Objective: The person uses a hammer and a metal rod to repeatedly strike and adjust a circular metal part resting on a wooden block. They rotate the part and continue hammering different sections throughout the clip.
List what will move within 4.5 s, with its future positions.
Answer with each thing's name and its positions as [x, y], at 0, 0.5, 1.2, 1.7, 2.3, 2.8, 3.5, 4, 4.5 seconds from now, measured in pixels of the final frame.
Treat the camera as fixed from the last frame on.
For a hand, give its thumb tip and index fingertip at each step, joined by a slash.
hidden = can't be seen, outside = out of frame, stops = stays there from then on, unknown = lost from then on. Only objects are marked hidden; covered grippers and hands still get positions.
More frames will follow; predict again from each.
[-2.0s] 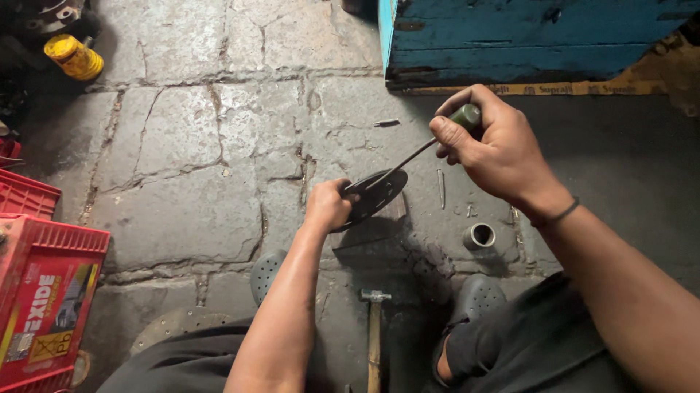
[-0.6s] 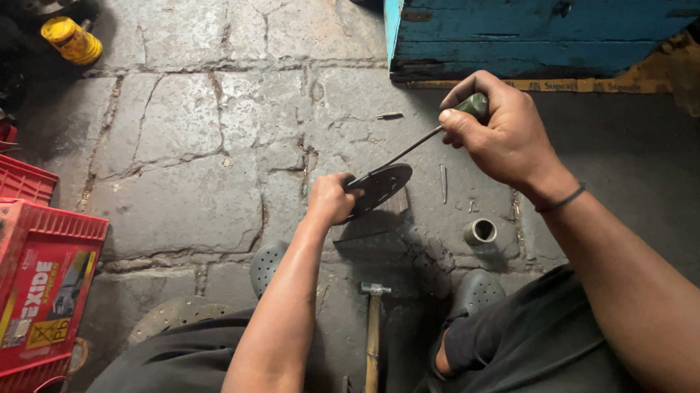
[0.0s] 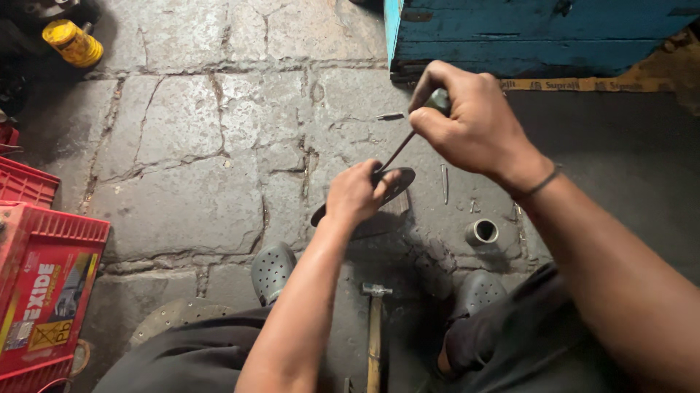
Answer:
dark circular metal plate: [369, 198] [377, 185] [370, 178] [377, 181] [382, 181] [380, 183] [377, 186] [384, 185] [377, 191]
green-handled screwdriver: [408, 139] [372, 131] [355, 136] [374, 118] [384, 120] [370, 126] [362, 127] [370, 111] [359, 107]
wooden-handled hammer: [375, 329] [375, 329] [375, 329] [457, 202] hidden hidden outside [493, 84] [430, 135]
left hand: [396, 174]/[378, 169] [378, 154]/[372, 172] [364, 149]/[363, 169] [375, 144]/[370, 161] [383, 148]/[379, 163] [378, 146]/[377, 164] [377, 148]/[372, 165] [385, 153]/[380, 170] [384, 155]/[379, 170]
right hand: [418, 109]/[420, 107] [418, 169]/[423, 179] [386, 251]/[399, 258] [426, 186]/[446, 175] [432, 74]/[465, 27] [424, 81]/[454, 21] [429, 98]/[450, 52] [388, 89]/[409, 84] [361, 108]/[372, 109]

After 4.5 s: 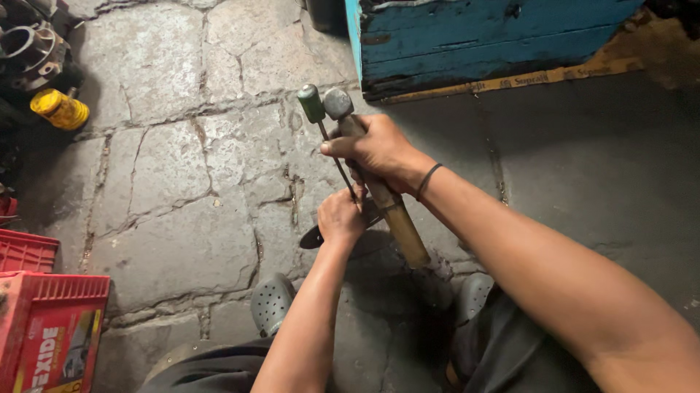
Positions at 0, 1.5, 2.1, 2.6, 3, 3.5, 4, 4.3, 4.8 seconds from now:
dark circular metal plate: [361, 218] [355, 222] [356, 219] [361, 211] [369, 205] [362, 212] [359, 225] [357, 222] [304, 239]
green-handled screwdriver: [329, 145] [358, 144] [357, 140] [360, 147] [358, 153] [355, 157] [330, 181] [298, 238] [293, 263]
wooden-handled hammer: [374, 175] [352, 189] [354, 188] [361, 168] [403, 151] [414, 148] [406, 190] [382, 190] [379, 210]
left hand: [362, 184]/[360, 198] [340, 209]/[347, 201] [356, 209]/[347, 192] [362, 208]/[350, 195] [363, 190]/[356, 191] [367, 202]/[356, 204] [364, 214]/[351, 216] [364, 221]/[356, 198] [350, 215]/[345, 210]
right hand: [326, 149]/[338, 148] [355, 142]/[359, 139] [351, 146]/[357, 145] [355, 140]/[359, 138] [357, 138]/[359, 141] [359, 142]/[370, 140] [342, 184]/[346, 178] [338, 209]/[359, 200] [343, 225]/[342, 213]

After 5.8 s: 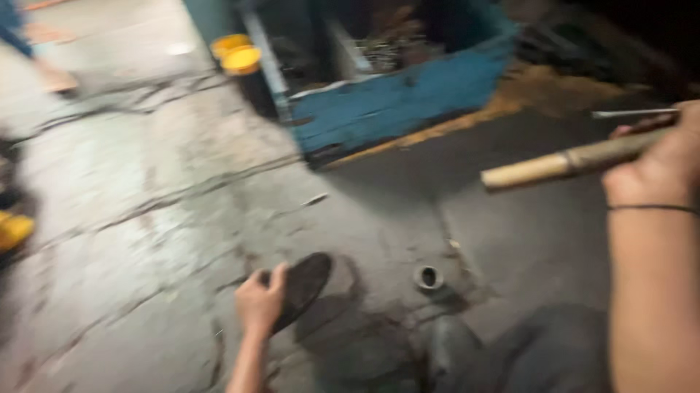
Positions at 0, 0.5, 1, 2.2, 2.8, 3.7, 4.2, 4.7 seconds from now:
dark circular metal plate: [297, 290] [298, 273] [291, 277] [308, 280] [308, 278] [307, 281] [305, 279] [300, 279]
green-handled screwdriver: [651, 112] [420, 105] [356, 149] [290, 185] [282, 190] [271, 197] [261, 207] [267, 198]
wooden-handled hammer: [602, 155] [428, 162] [381, 186] [328, 232] [323, 234] [307, 233] stops
left hand: [280, 267]/[268, 279] [277, 282]/[271, 265] [276, 278]/[269, 264] [297, 287]/[294, 270] [295, 287]/[296, 271] [295, 288]/[294, 272] [294, 287]/[293, 271] [287, 285]/[286, 269]
right hand: [693, 96]/[677, 118] [407, 129]/[411, 118] [353, 160]/[355, 155] [299, 230]/[299, 220] [292, 235]/[298, 223] [278, 237]/[284, 228] [275, 241]/[279, 232] [275, 239]/[276, 230]

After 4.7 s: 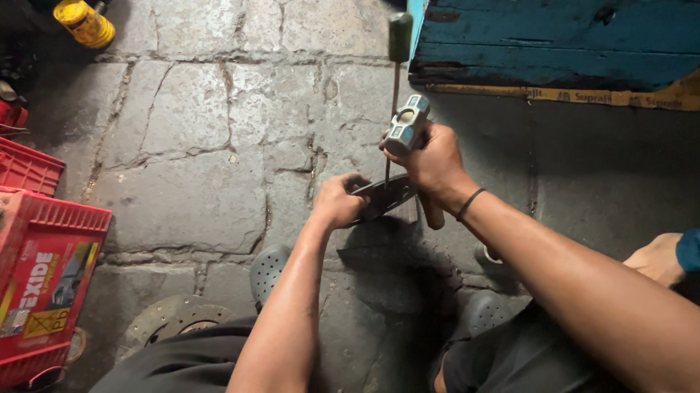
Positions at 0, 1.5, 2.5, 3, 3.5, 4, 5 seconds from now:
dark circular metal plate: [378, 199] [386, 198] [385, 196] [387, 195] [380, 194] [392, 184] [394, 181]
green-handled screwdriver: [395, 96] [377, 119] [405, 113] [407, 119] [406, 116] [409, 116] [409, 134]
wooden-handled hammer: [418, 158] [415, 159] [418, 160] [418, 162] [423, 161] [544, 119] [478, 63]
left hand: [364, 200]/[368, 183] [396, 180]/[393, 167] [390, 183]/[383, 167] [386, 180]/[380, 165] [393, 171]/[390, 166] [398, 156]/[389, 162] [399, 153]/[390, 162]
right hand: [386, 148]/[388, 138] [385, 153]/[389, 142] [395, 154]/[396, 141] [394, 154]/[396, 143] [395, 154]/[399, 142] [496, 101]/[509, 97] [436, 85]/[477, 69]

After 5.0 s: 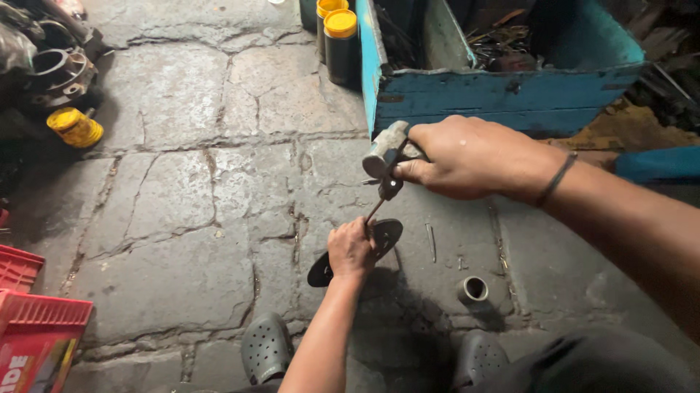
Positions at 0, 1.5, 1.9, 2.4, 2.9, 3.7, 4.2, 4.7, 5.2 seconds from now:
green-handled screwdriver: [380, 204] [381, 187] [381, 184] [384, 181] [385, 184] [387, 188] [394, 196] [385, 218] [406, 210]
wooden-handled hammer: [421, 156] [404, 153] [428, 126] [431, 114] [421, 136] [410, 297] [362, 388] stops
left hand: [373, 221]/[367, 229] [373, 221]/[367, 232] [373, 222]/[367, 233] [372, 221]/[367, 233] [375, 221]/[369, 233] [382, 241]/[369, 230] [358, 253]/[363, 242] [373, 253]/[365, 244] [373, 257]/[363, 249]
right hand: [395, 173]/[422, 159] [397, 158]/[424, 150] [423, 122]/[426, 125] [422, 118]/[429, 120] [410, 151]/[427, 147] [406, 270]/[410, 273] [416, 223]/[415, 238] [393, 204]/[392, 190] [412, 200]/[417, 186]

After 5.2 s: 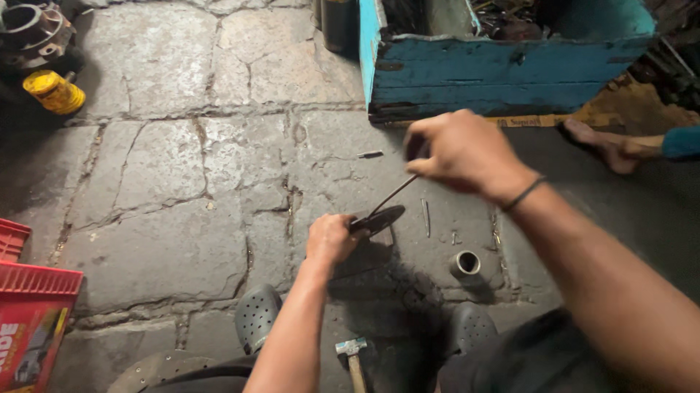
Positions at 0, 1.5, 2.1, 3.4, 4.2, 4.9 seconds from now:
dark circular metal plate: [370, 225] [372, 232] [371, 227] [382, 238] [360, 221] [364, 226]
green-handled screwdriver: [405, 184] [428, 194] [425, 192] [420, 203] [402, 198] [448, 177]
left hand: [369, 233]/[359, 224] [360, 239]/[355, 232] [362, 231]/[347, 237] [377, 243]/[362, 243] [343, 220]/[331, 229] [365, 227]/[340, 222]
right hand: [412, 174]/[416, 159] [449, 182]/[455, 175] [445, 182]/[453, 177] [430, 191]/[436, 176] [412, 205]/[419, 195] [461, 195]/[460, 174]

